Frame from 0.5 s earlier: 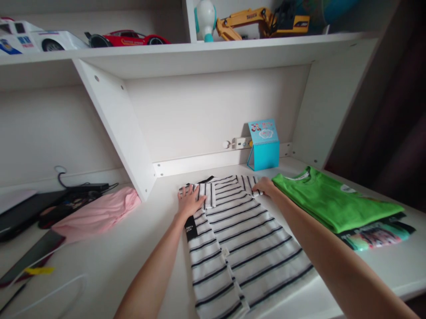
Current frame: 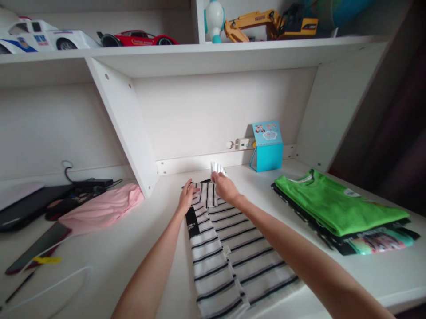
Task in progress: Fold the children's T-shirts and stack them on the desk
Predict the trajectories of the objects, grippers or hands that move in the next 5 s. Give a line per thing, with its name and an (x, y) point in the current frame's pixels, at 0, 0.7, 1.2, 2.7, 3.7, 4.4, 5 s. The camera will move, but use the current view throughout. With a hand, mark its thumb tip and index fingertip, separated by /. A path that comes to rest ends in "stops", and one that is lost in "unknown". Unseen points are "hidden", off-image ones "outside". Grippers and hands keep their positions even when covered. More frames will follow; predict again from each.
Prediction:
black-and-white striped T-shirt: (230, 237) (227, 242) (222, 234) (224, 239) (234, 262) (223, 221) (222, 221)
left hand: (192, 184)/(191, 180) (197, 191)/(198, 186) (195, 193)/(196, 188) (198, 194)/(196, 185) (212, 314)/outside (198, 200)/(196, 198) (195, 199)/(192, 199)
right hand: (221, 186)/(214, 180) (276, 261)/(261, 250) (231, 180)/(227, 182) (221, 224)/(217, 204) (305, 272)/(279, 254) (232, 193)/(232, 189) (233, 197)/(234, 194)

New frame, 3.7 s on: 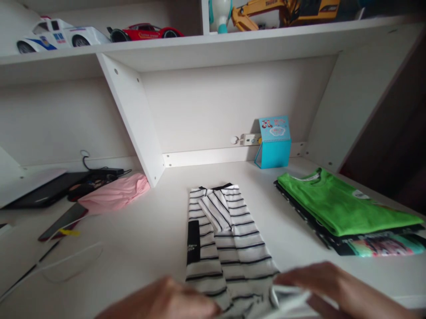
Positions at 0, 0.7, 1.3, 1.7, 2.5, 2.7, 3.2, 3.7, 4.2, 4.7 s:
black-and-white striped T-shirt: (223, 248) (222, 213) (221, 213) (222, 213) (228, 222) (228, 222) (225, 227) (224, 225) (226, 227) (224, 195)
left hand: (197, 286)/(194, 300) (198, 192)/(197, 190) (195, 191)/(193, 191) (185, 240)/(184, 242) (192, 258)/(194, 256) (197, 237)/(196, 236) (195, 224)/(196, 218) (194, 204)/(193, 205) (197, 210)/(192, 201) (204, 182)/(202, 176)
right hand: (290, 263)/(268, 245) (233, 187)/(233, 183) (233, 191)/(234, 189) (241, 206)/(242, 205) (272, 246)/(273, 249) (264, 234)/(265, 234) (250, 218)/(245, 218) (233, 222)/(225, 209) (219, 204)/(216, 193) (243, 177)/(239, 171)

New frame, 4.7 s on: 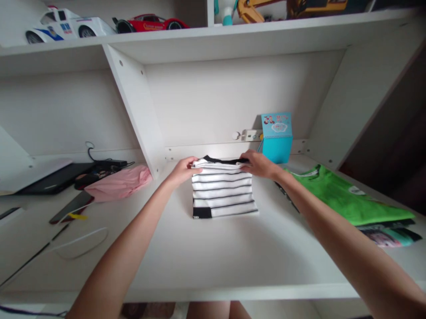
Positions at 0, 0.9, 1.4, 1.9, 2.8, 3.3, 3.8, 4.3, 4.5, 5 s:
black-and-white striped T-shirt: (223, 187) (227, 210) (222, 212) (219, 217) (239, 208) (340, 177) (334, 186) (328, 195) stops
pink T-shirt: (120, 184) (120, 184) (120, 184) (120, 184) (120, 184) (120, 184) (120, 184) (117, 183) (117, 183) (220, 214)
left hand: (204, 173)/(202, 168) (213, 208)/(216, 211) (223, 259)/(235, 244) (211, 215)/(204, 194) (216, 201)/(216, 195) (306, 177)/(308, 168) (277, 201)/(275, 188) (140, 181)/(137, 179) (127, 177)/(125, 178) (246, 165)/(247, 174)
right hand: (242, 170)/(239, 164) (241, 249)/(232, 234) (262, 204)/(261, 204) (231, 218)/(227, 201) (262, 190)/(260, 190) (363, 162)/(363, 155) unknown

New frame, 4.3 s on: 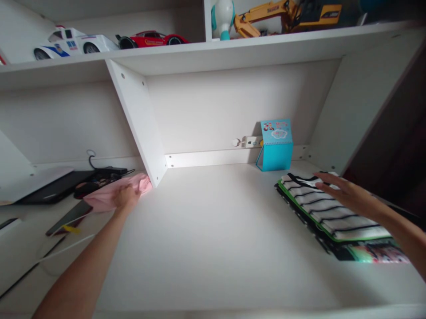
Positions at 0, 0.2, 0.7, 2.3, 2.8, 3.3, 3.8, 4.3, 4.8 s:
pink T-shirt: (116, 193) (116, 194) (218, 237) (237, 177) (224, 250) (224, 234) (224, 209) (224, 211) (225, 216)
left hand: (140, 191)/(137, 188) (127, 187)/(125, 188) (246, 179)/(247, 188) (223, 198)/(217, 209) (218, 221)/(226, 213) (202, 203)/(198, 191) (205, 190)/(201, 182) (202, 241)/(207, 221) (163, 249)/(169, 235)
right hand: (315, 186)/(311, 177) (312, 187)/(307, 177) (244, 207)/(237, 200) unknown

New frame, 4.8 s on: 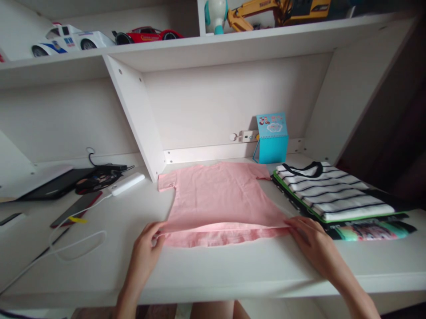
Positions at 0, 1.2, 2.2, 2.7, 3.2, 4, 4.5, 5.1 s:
pink T-shirt: (220, 200) (219, 212) (217, 217) (218, 216) (217, 215) (216, 214) (216, 218) (219, 215)
left hand: (163, 235)/(168, 223) (162, 230)/(163, 227) (198, 195)/(195, 185) (198, 195)/(194, 185) unknown
right hand: (293, 229)/(285, 223) (302, 228)/(298, 227) (213, 185)/(213, 178) unknown

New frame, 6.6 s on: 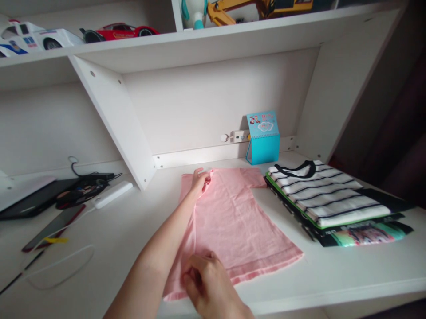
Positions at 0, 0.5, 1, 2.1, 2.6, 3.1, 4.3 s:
left hand: (208, 175)/(203, 169) (181, 200)/(185, 192) (184, 206)/(187, 195) (178, 207)/(183, 196) (179, 207)/(181, 197) (178, 206)/(183, 198) (187, 187)/(186, 180)
right hand: (193, 281)/(184, 284) (193, 280)/(186, 286) (215, 182)/(218, 177) (184, 176)/(186, 172) (179, 177)/(179, 176) (184, 197)/(178, 195) (205, 269)/(200, 275)

